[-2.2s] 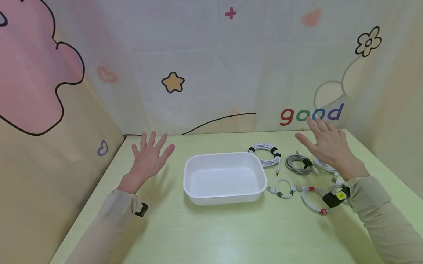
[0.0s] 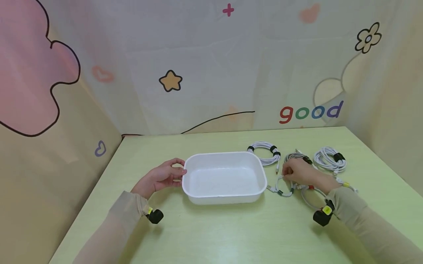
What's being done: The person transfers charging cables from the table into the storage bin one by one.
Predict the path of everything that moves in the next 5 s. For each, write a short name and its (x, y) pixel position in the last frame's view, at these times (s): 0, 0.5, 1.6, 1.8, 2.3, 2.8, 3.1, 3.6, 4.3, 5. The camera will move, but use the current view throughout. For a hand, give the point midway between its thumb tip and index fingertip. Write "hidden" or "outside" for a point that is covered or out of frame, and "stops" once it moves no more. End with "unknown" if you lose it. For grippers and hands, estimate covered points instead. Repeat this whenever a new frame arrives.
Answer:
small white cable with green ties: (284, 187) (283, 182) (252, 159) (243, 159) (224, 164) (207, 171) (207, 177) stops
right hand: (280, 174) (283, 170) (257, 149) (248, 149) (230, 154) (216, 159) (226, 147) (274, 151) (273, 153) (277, 146)

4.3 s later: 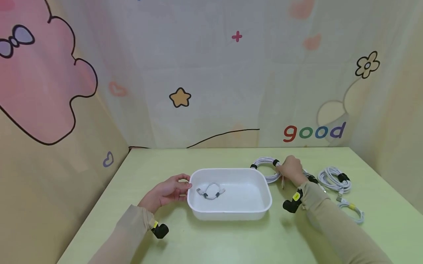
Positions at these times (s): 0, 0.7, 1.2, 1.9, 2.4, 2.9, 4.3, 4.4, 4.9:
white cable with two black straps: (266, 169) (271, 163) (268, 156) (253, 160) (246, 173) (241, 183) (240, 194) stops
gray cable with black strap: (308, 180) (308, 180) (308, 180) (308, 180) (308, 180) (308, 180) (308, 180) (308, 180) (299, 177)
right hand: (277, 169) (281, 162) (278, 154) (264, 156) (256, 166) (251, 174) (304, 172) (306, 174) (306, 175)

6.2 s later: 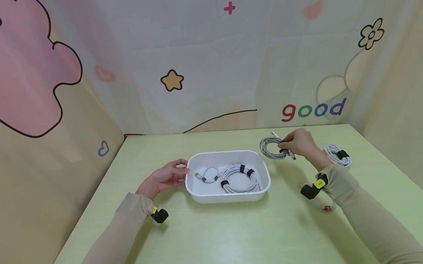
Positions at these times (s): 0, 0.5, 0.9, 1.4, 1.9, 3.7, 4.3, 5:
gray cable with black strap: (273, 147) (258, 148) (245, 159) (240, 169) (239, 177) stops
white cable with yellow tie: (350, 189) (350, 189) (350, 189) (350, 189) (350, 189) hidden hidden (307, 161)
right hand: (278, 145) (263, 145) (250, 153) (245, 160) (253, 151) unknown

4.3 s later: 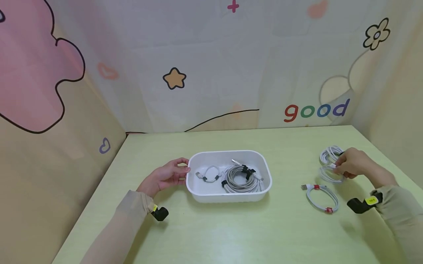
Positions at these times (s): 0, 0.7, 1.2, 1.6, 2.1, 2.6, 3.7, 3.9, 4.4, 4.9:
white cable with yellow tie: hidden (310, 162) (287, 157) (271, 157) (257, 161) (249, 164) (246, 174) stops
white cable with red ties: (322, 199) (322, 199) (322, 199) (322, 199) (322, 199) (322, 199) (322, 199) (322, 199) (318, 195) (305, 184)

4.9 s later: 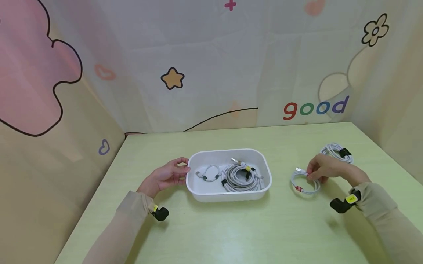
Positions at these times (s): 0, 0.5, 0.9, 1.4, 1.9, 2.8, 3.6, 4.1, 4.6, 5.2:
white cable with red ties: (305, 182) (293, 168) (277, 163) (255, 158) (234, 159) (207, 182) stops
right hand: (303, 175) (292, 163) (277, 157) (258, 152) (239, 152) (219, 157) (301, 126) (335, 145) (339, 154) (336, 152)

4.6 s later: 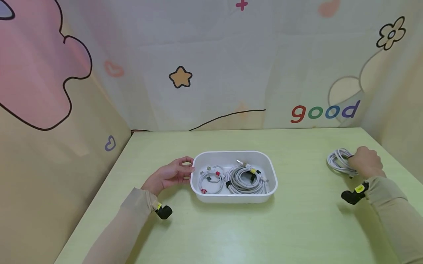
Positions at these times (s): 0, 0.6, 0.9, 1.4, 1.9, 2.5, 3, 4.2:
white cable with one black strap: (343, 161) (341, 161) (337, 161) (329, 154) (318, 148) (301, 144) (284, 141) (241, 152)
right hand: (348, 159) (345, 157) (343, 156) (333, 150) (321, 144) (305, 140) (288, 136) (246, 143)

